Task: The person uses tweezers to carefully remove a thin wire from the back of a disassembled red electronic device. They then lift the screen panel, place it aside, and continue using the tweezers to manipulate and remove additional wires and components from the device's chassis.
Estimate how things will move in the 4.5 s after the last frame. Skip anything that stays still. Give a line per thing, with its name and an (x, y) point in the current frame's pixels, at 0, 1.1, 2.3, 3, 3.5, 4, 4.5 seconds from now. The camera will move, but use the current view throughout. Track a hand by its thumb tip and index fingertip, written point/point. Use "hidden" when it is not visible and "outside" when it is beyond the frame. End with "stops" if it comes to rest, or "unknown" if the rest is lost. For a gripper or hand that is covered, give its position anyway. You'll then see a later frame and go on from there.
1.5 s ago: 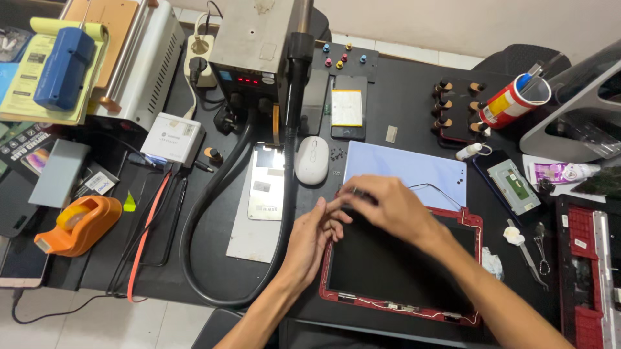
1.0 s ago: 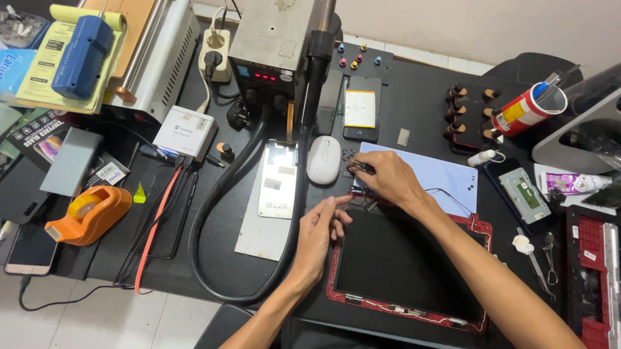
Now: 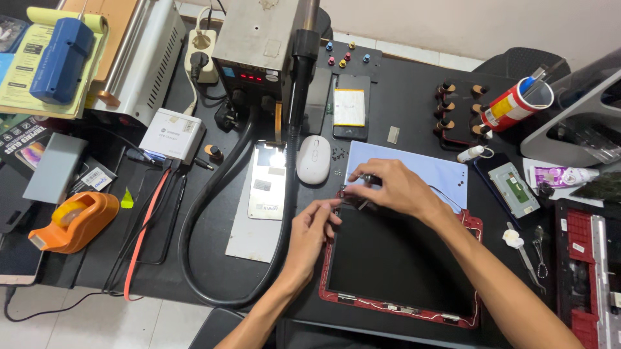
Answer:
curved metal tweezers: (527, 260) (527, 260) (527, 260) (528, 259) (544, 242) (520, 260) (526, 257)
black precision screwdriver: (370, 180) (399, 271) hidden (490, 268) stops
small black and metal hinge: (349, 194) (386, 270) (560, 194) (546, 188) stops
left hand: (326, 207)/(340, 203) (372, 256)/(375, 257) (437, 289)/(444, 275) (455, 225)/(491, 209) (468, 224)/(476, 216) (458, 226)/(474, 221) (450, 238)/(471, 223)
right hand: (350, 191)/(352, 179) (395, 279)/(391, 262) (571, 204)/(592, 193) (542, 273)/(549, 261) (549, 269)/(556, 257) (514, 253)/(503, 244) (508, 248)/(503, 247)

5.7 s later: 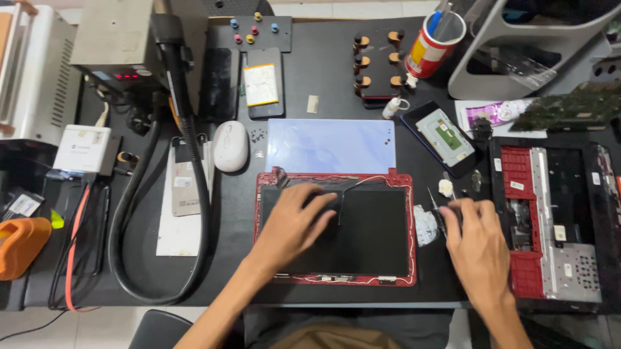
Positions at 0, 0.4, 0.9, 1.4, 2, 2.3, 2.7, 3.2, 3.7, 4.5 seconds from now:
black precision screwdriver: (438, 215) (450, 184) hidden hidden hidden hidden hidden hidden (343, 201) (434, 216)
left hand: (328, 216)/(330, 196) (253, 195)/(253, 183) (270, 206)/(250, 178) (270, 206)/(256, 184) (267, 202)/(253, 193) (269, 201)/(253, 194) (262, 200)/(252, 191) (261, 200)/(255, 191) (251, 186)/(246, 191) (249, 139)/(252, 137)
right hand: (445, 212)/(455, 206) (429, 195)/(449, 188) (264, 194)/(269, 174) (257, 197)/(258, 178) (265, 192)/(268, 181) (261, 199)/(263, 179) (262, 197)/(274, 187) (268, 199)/(269, 177) (320, 210)/(333, 207) (424, 219)/(424, 213)

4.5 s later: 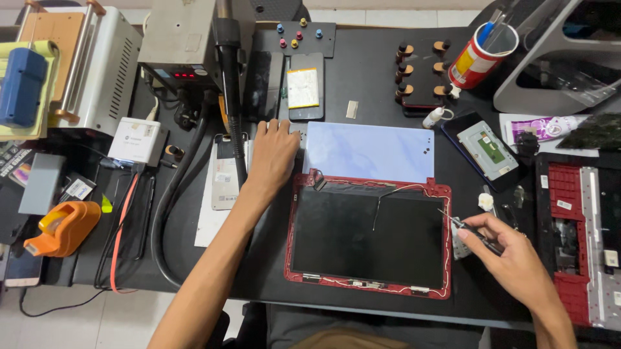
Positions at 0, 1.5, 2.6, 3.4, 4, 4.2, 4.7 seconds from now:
red laptop lid: (370, 236) (370, 236) (374, 236) (366, 233) (355, 228) stops
laptop screen panel: (369, 238) (369, 238) (374, 238) (366, 234) (356, 228) stops
black precision screwdriver: (472, 233) (481, 232) (486, 240) stops
left hand: (288, 144)/(291, 142) (281, 155)/(291, 145) (387, 185)/(390, 178) (353, 184)/(356, 173) (320, 216)/(313, 190) (316, 217)/(308, 196) (314, 220)/(307, 197)
right hand: (463, 236)/(462, 229) (470, 234)/(470, 228) (419, 323)/(404, 305) (420, 309)/(406, 276) (436, 247)/(417, 228) (430, 238)/(412, 220) (417, 209)/(402, 198)

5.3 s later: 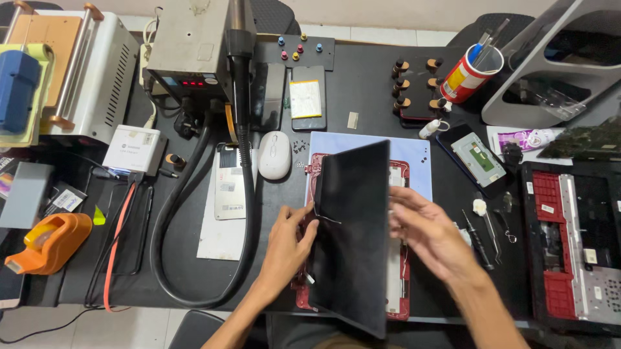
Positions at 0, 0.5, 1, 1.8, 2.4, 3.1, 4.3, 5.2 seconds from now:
red laptop lid: (355, 236) (365, 224) (365, 224) (365, 224) (365, 224) (365, 224) (365, 224) (355, 233)
laptop screen panel: (351, 236) (308, 228) (283, 229) (431, 256) (539, 329) (604, 300) (592, 244) (585, 243)
left hand: (315, 223)/(311, 204) (314, 230)/(304, 201) (272, 215)/(264, 194) (387, 172)/(389, 169) (589, 243)/(567, 264) (588, 306)/(571, 306) (565, 303)/(561, 271) (314, 194)/(306, 173)
right hand: (398, 209)/(383, 194) (321, 250)/(316, 214) (341, 229)/(329, 218) (560, 313)/(538, 277) outside outside outside (490, 227)/(497, 219)

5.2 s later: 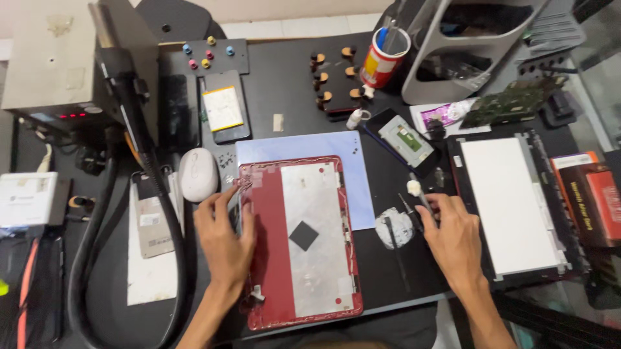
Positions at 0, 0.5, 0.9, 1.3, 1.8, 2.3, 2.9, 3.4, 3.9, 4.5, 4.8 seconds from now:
red laptop lid: (299, 240) (291, 241) (291, 242) (292, 258) (284, 249) stops
curved metal tweezers: (424, 199) (442, 189) (421, 208) (409, 232) (420, 242) (381, 208) (376, 207) (375, 209) (381, 207) stops
left hand: (246, 209)/(232, 189) (259, 210)/(223, 191) (262, 213)/(232, 190) (277, 213)/(263, 183) (294, 217)/(316, 183) (319, 202)/(328, 182) (327, 201)/(323, 193) stops
right hand: (426, 206)/(432, 197) (441, 208)/(447, 193) (410, 215)/(406, 207) (395, 234)/(399, 227) (410, 238)/(413, 225) (362, 210)/(358, 198) (363, 210)/(358, 199) (363, 210)/(357, 201) (365, 209)/(362, 200) stops

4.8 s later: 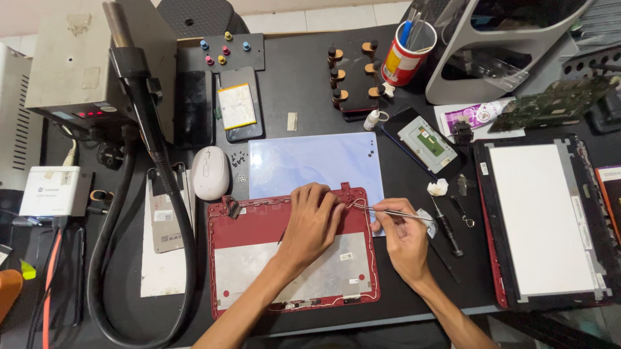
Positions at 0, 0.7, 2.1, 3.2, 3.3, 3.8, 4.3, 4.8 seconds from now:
curved metal tweezers: (396, 212) (407, 213) (403, 214) (419, 245) (418, 245) (416, 242) (406, 242) (417, 232)
left hand: (341, 209)/(337, 202) (340, 215)/(342, 203) (342, 211)/(340, 201) (334, 208)/(336, 195) (334, 208)/(336, 194) (333, 206)/(334, 192) (339, 217)/(341, 196) (346, 232)/(372, 208)
right hand: (378, 216)/(376, 210) (390, 215)/(387, 209) (387, 213)/(387, 207) (401, 247)/(408, 237) (399, 246)/(407, 237) (395, 243)/(402, 235) (392, 246)/(395, 240) (404, 234)/(406, 229)

